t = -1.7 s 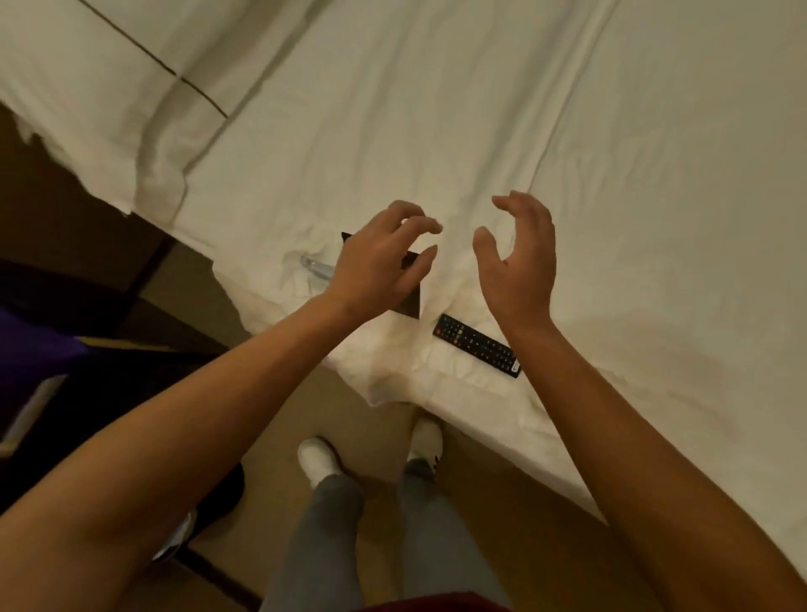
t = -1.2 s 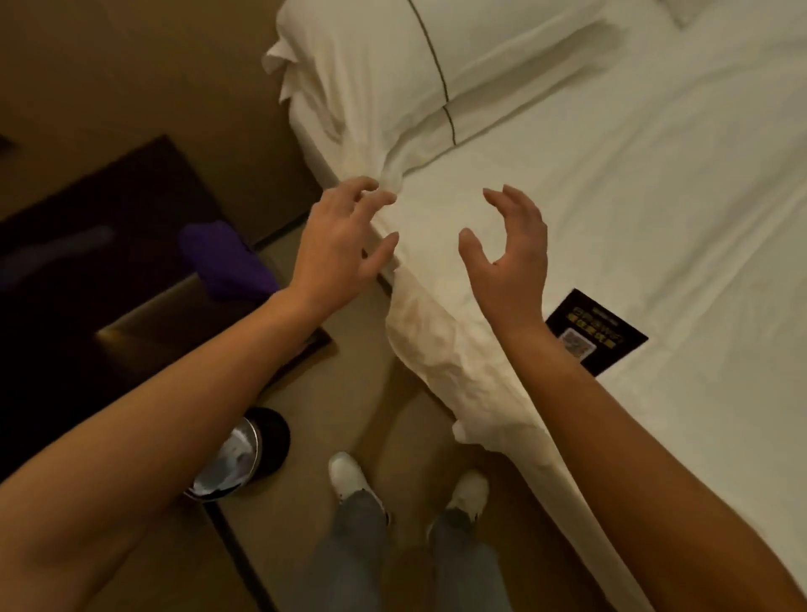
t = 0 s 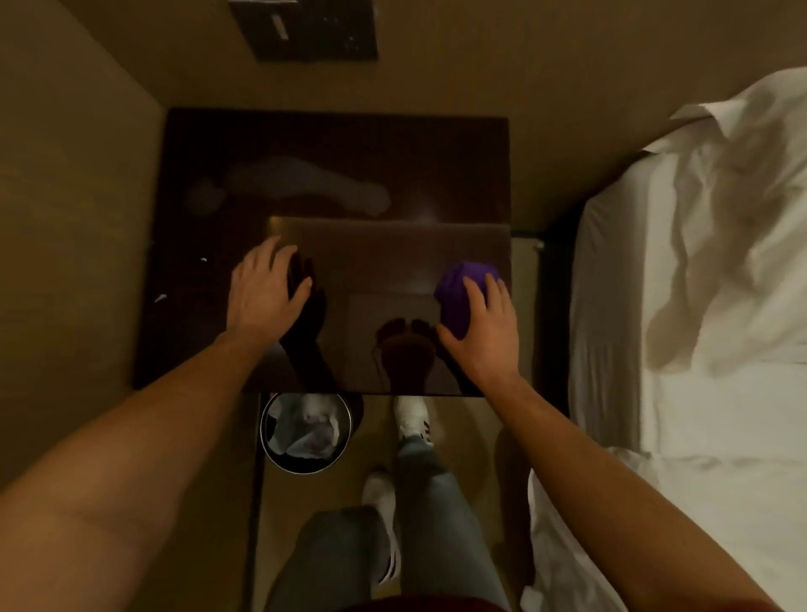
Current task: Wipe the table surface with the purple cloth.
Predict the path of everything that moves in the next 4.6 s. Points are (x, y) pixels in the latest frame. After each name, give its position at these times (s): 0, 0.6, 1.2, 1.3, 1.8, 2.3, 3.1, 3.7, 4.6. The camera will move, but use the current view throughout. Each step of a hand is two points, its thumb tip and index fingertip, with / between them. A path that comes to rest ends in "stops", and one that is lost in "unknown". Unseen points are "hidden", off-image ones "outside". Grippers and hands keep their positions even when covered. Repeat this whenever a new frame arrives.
purple cloth: (464, 293) (442, 207) (305, 152) (280, 160) (375, 201) (232, 164) (189, 143) (254, 269) (206, 313)
left hand: (306, 280)/(289, 249) (256, 277)/(225, 247) (261, 279)/(231, 251) (251, 271)/(228, 246) (225, 292)/(194, 263) (217, 292)/(188, 268) (216, 294)/(183, 271) (185, 337)/(145, 320) (149, 337)/(125, 328)
right hand: (442, 326)/(471, 280) (432, 213)/(457, 183) (292, 170)/(304, 137) (270, 182)/(279, 147) (359, 211)/(383, 175) (226, 179)/(226, 147) (182, 150)/(183, 118) (254, 284)/(237, 255) (219, 339)/(194, 317)

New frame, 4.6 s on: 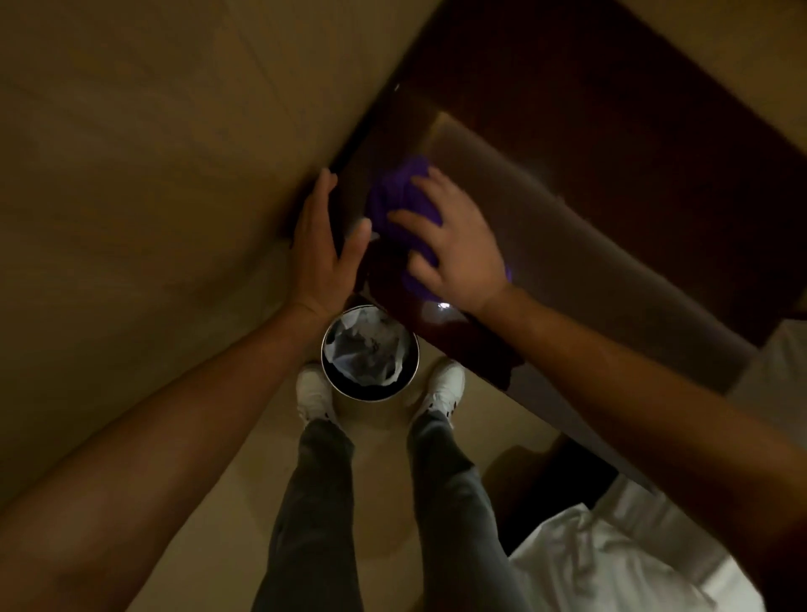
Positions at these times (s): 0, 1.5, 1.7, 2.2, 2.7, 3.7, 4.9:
purple cloth: (403, 212) outside (770, 185) (566, 323) (737, 311) (468, 97) (607, 354)
left hand: (362, 214)/(321, 177) (574, 212)/(539, 173) (571, 211)/(540, 175) (545, 222)/(525, 183) (517, 247)/(495, 194) (382, 171)/(333, 132) (610, 349)/(583, 348)
right hand: (413, 254)/(400, 212) (804, 200)/outside (739, 203)/(782, 166) (540, 365)/(566, 318) (717, 310)/(771, 291) (454, 144)/(466, 85) (597, 357)/(638, 317)

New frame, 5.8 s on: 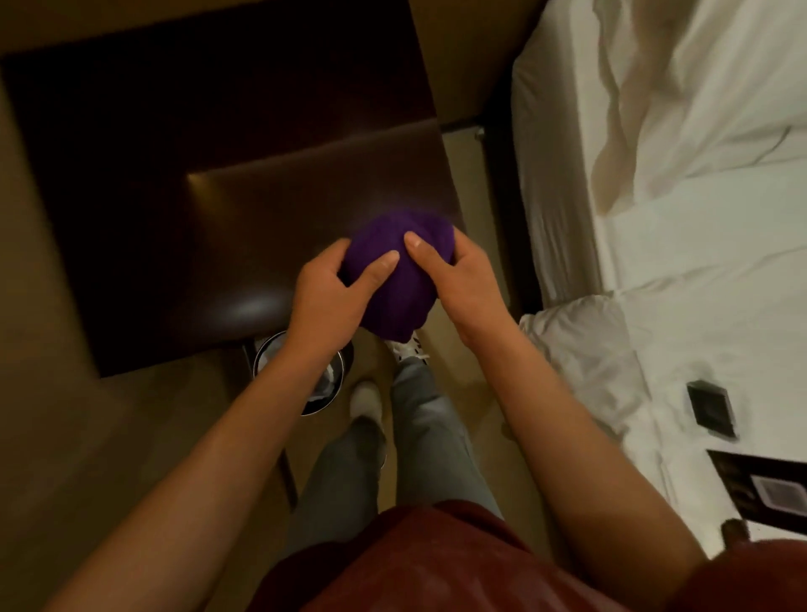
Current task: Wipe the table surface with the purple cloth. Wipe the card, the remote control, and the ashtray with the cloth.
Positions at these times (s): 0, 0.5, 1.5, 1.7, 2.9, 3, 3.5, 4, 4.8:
purple cloth: (397, 271) (473, 395) (698, 550) (692, 541) outside outside outside outside outside
small clear acrylic block with black card: (712, 409) (712, 409) (712, 409) (708, 422) outside outside (803, 582) (789, 595) outside
left hand: (396, 253)/(384, 247) (486, 365)/(488, 347) (746, 443)/(772, 427) (725, 423)/(744, 410) outside outside outside outside/(781, 564) outside/(792, 561)
right hand: (410, 240)/(408, 228) (520, 341)/(502, 350) (741, 554)/(709, 523) (733, 547)/(701, 519) outside outside outside outside outside

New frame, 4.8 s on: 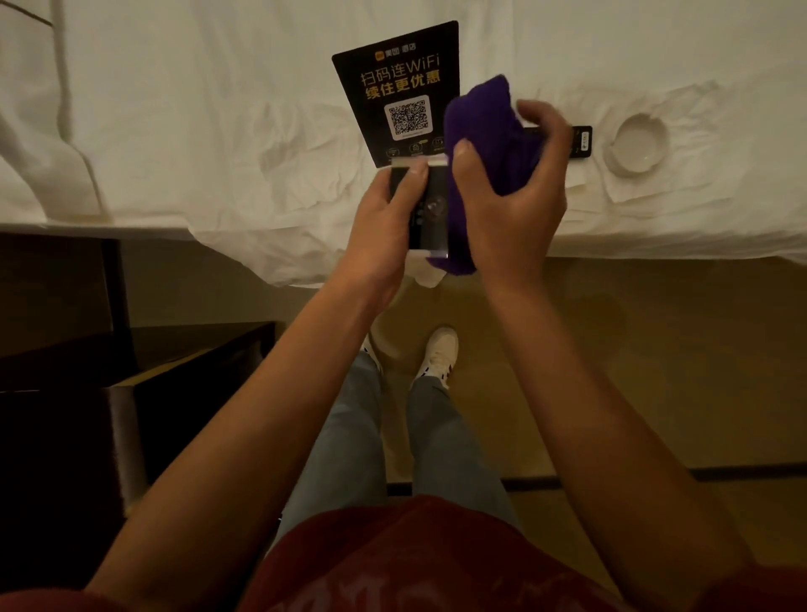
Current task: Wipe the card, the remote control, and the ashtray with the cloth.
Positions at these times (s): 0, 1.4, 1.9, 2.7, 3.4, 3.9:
purple cloth: (487, 158) (430, 214) (422, 175) (456, 205) (472, 238) (528, 85)
small clear acrylic block with black card: (422, 208) (402, 197) (386, 212) (345, 193) (315, 144) (315, 144)
black WiFi QR code sign card: (402, 95) (402, 95) (402, 95) (402, 95) (402, 95) (453, 73)
left hand: (419, 171)/(430, 177) (381, 141)/(414, 132) (375, 167)/(391, 171) (348, 205)/(335, 185) (341, 152)/(331, 84) (416, 37)/(433, 78)
right hand: (468, 144)/(522, 116) (424, 169)/(445, 148) (399, 139)/(419, 99) (449, 156)/(460, 128) (474, 188)/(488, 167) (544, 12)/(580, 3)

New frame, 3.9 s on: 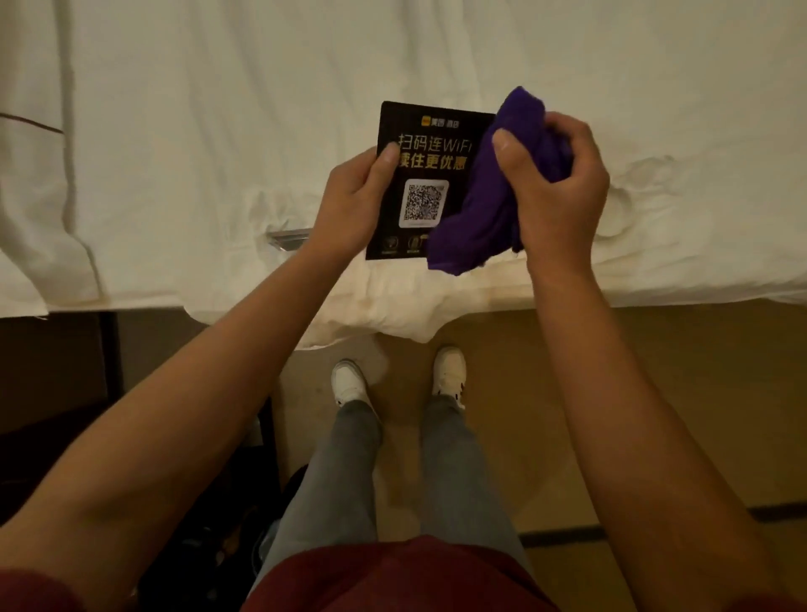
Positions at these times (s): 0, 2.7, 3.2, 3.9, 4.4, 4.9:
purple cloth: (494, 189) (539, 210) (544, 222) (456, 280) (522, 288) (524, 298)
black WiFi QR code sign card: (426, 180) (434, 200) (398, 196) (380, 155) (389, 202) (374, 217)
left hand: (391, 149)/(410, 178) (342, 174)/(393, 160) (370, 161)/(358, 184) (366, 175)/(373, 171) (374, 234)/(381, 203) (356, 240)/(356, 217)
right hand: (501, 136)/(533, 123) (542, 200)/(570, 154) (532, 214)/(581, 163) (467, 253)/(483, 234) (524, 267)/(542, 250) (524, 278)/(547, 258)

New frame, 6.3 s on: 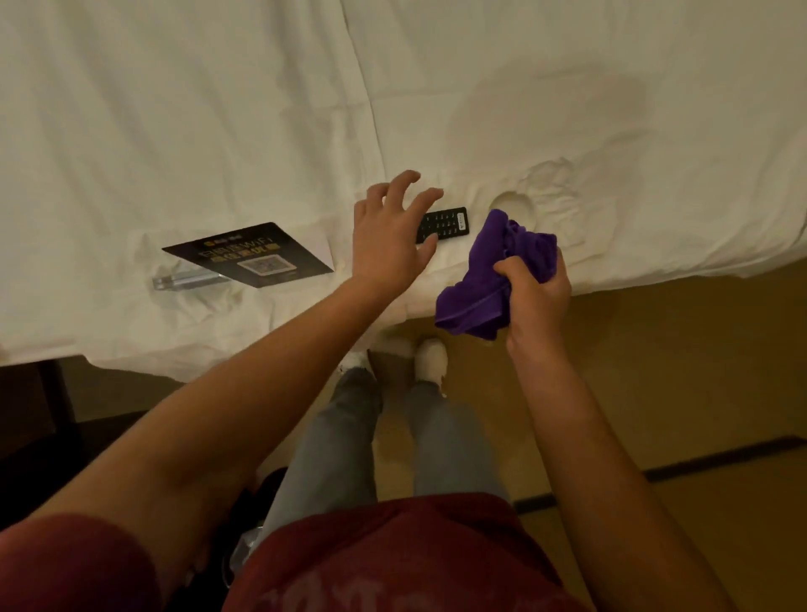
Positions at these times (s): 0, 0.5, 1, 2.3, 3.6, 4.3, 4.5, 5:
purple cloth: (489, 275) (538, 265) (568, 191) (516, 234) (494, 195) (521, 337) (529, 304) (547, 222)
black remote control: (439, 225) (418, 228) (478, 226) (472, 175) (508, 303) (454, 210) (443, 215) (489, 229)
left hand: (434, 235)/(433, 192) (435, 236)/(432, 201) (485, 198)/(479, 199) (466, 186)/(508, 185) (429, 163)/(478, 165) (381, 112)/(433, 124) (369, 141)/(405, 136) (488, 256)/(481, 219)
right hand: (495, 263)/(526, 234) (539, 254)/(558, 227) (579, 182)/(589, 138) (514, 241)/(539, 194) (488, 179)/(496, 141) (515, 305)/(517, 286) (520, 277)/(512, 257) (545, 197)/(543, 181)

